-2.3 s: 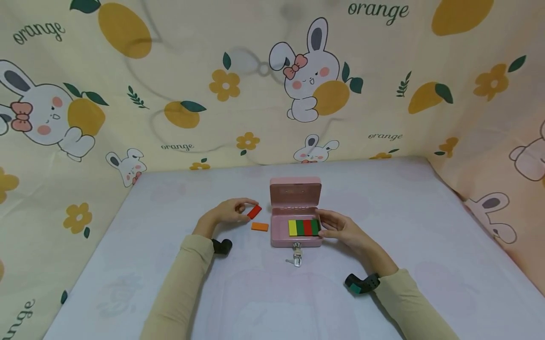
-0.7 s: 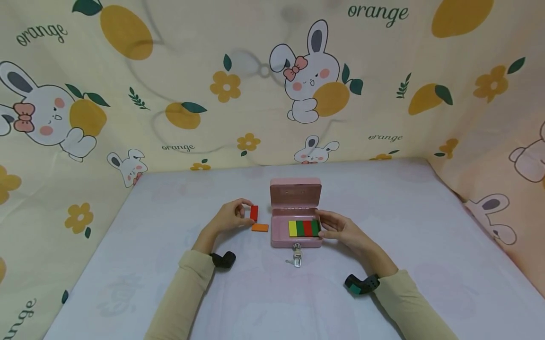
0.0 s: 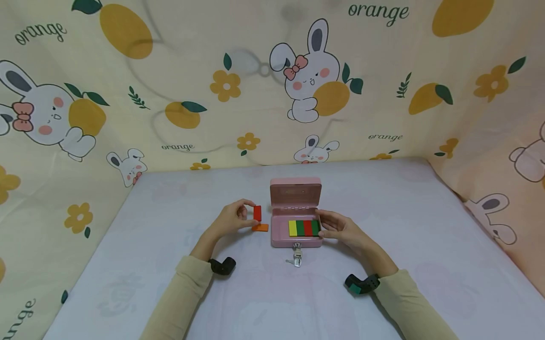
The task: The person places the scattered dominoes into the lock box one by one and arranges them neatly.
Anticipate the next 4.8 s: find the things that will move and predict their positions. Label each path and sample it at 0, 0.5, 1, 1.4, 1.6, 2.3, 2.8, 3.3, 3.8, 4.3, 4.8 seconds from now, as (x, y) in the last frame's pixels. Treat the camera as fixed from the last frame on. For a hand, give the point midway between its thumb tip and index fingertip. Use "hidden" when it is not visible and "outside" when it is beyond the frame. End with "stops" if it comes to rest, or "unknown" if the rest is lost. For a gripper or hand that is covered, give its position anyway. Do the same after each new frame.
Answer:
red domino: (257, 213) (261, 214) (265, 217) (269, 219) (270, 219) (276, 221) (280, 224) (282, 225) stops
left hand: (262, 215) (266, 216) (269, 219) (273, 221) (275, 221) (282, 223) (285, 226) (287, 226) stops

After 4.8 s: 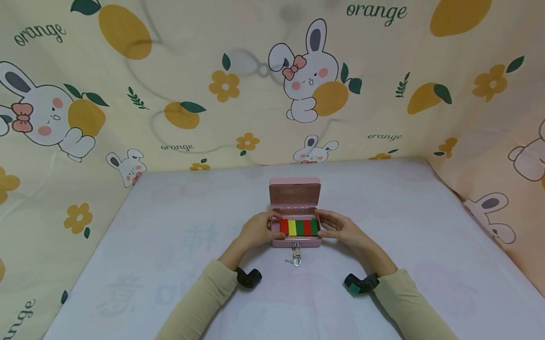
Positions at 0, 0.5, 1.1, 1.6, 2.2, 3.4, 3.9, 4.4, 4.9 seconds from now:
left hand: (290, 227) (290, 228) (290, 229) (290, 229) (290, 229) (282, 221) (275, 220) (270, 225) (268, 227)

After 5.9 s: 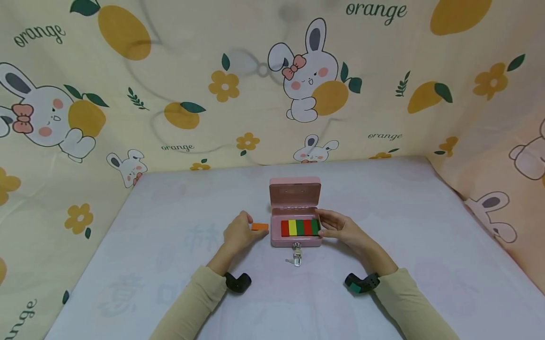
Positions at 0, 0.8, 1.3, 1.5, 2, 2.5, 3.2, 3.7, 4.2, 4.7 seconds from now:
orange domino: (260, 227) (262, 226) (259, 223) (258, 223) (258, 223) (259, 222) (259, 220) (261, 218) (264, 219) (270, 222)
left hand: (264, 228) (267, 229) (263, 224) (263, 224) (263, 224) (263, 224) (264, 222) (266, 220) (269, 221) (275, 223)

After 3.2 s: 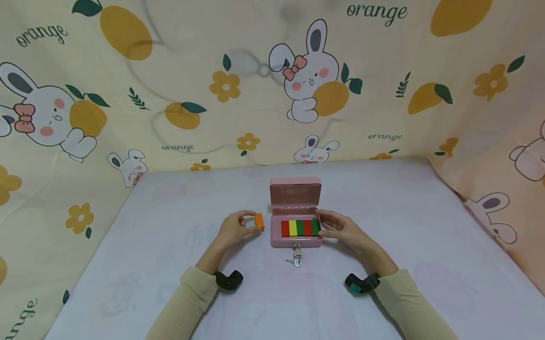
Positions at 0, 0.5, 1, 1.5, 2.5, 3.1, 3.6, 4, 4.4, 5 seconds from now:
orange domino: (260, 220) (261, 218) (264, 219) (270, 222) (279, 225) stops
left hand: (264, 222) (266, 220) (269, 221) (275, 223) (284, 226) stops

